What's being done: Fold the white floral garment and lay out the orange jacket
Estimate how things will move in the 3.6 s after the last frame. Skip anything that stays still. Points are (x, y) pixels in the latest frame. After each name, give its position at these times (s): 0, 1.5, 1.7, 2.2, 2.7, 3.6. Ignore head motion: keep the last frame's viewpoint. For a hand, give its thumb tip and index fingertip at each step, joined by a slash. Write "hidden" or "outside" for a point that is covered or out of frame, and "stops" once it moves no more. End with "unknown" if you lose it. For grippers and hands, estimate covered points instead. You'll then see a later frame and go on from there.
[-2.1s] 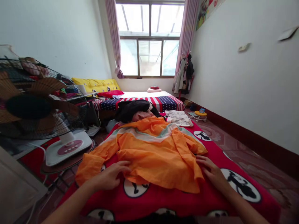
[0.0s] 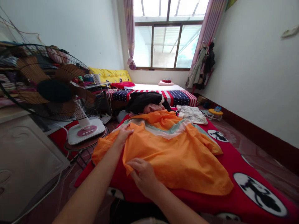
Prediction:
orange jacket: (166, 149) (159, 147) (160, 145) (158, 144) (162, 144) (159, 146)
left hand: (134, 131)/(134, 125) (161, 171)/(164, 176) (147, 128)/(149, 124) (164, 184)/(167, 163) (149, 165)/(157, 162) unknown
right hand: (132, 171)/(123, 167) (193, 164)/(187, 159) (196, 147)/(195, 139) (168, 176)/(161, 162) (190, 182)/(183, 162) (184, 166)/(180, 149)

